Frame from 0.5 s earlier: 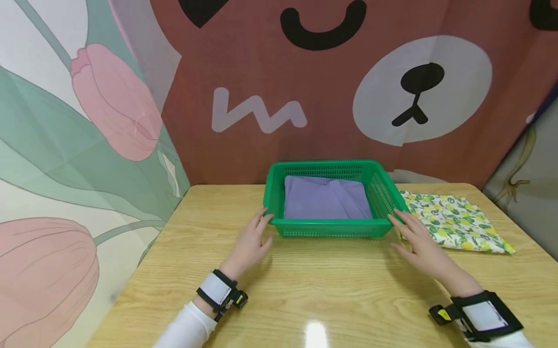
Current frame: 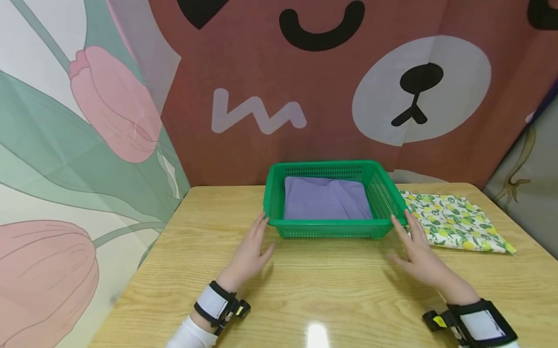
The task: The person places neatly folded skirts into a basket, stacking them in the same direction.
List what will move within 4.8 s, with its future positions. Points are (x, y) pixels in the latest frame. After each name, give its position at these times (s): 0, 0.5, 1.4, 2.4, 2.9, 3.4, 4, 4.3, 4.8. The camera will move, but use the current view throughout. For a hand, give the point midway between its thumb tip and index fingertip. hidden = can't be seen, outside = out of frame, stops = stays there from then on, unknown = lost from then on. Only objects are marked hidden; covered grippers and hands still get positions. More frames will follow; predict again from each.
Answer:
folded lemon-print skirt: (452, 221) (452, 221) (452, 221) (452, 219) (454, 222) (455, 237) (457, 256) (452, 271) (428, 286)
left hand: (274, 231) (272, 236) (275, 269) stops
right hand: (394, 237) (393, 244) (384, 273) (427, 222) (429, 236) unknown

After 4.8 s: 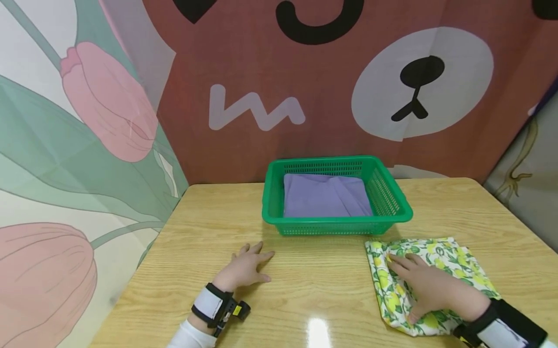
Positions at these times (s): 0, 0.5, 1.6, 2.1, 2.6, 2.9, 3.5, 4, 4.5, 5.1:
folded lemon-print skirt: (429, 284) (404, 286) (366, 280) (354, 278) (343, 276) stops
right hand: (399, 292) (373, 296) (332, 287) (319, 281) (308, 281) (311, 278) (370, 258) (390, 256) (388, 251) (377, 250)

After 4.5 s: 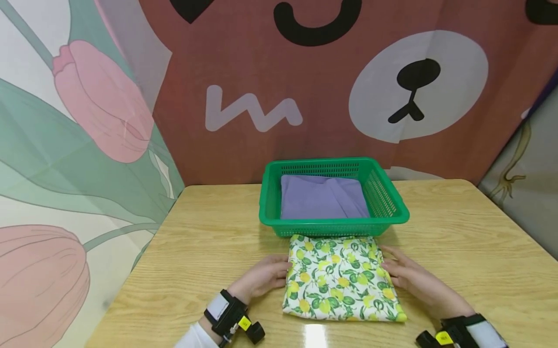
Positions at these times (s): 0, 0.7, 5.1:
folded lemon-print skirt: (339, 277) (339, 278) (342, 193)
left hand: (297, 263) (311, 263) (295, 195)

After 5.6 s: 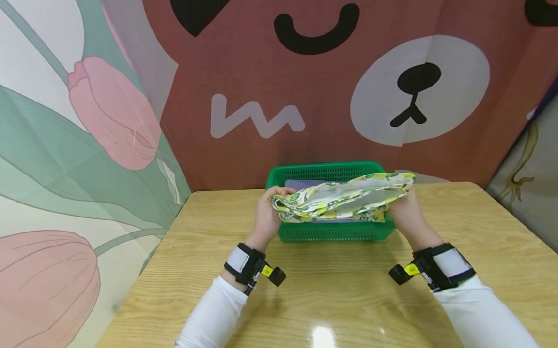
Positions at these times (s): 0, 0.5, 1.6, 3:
folded lemon-print skirt: (340, 199) (330, 193) (329, 192) (328, 199)

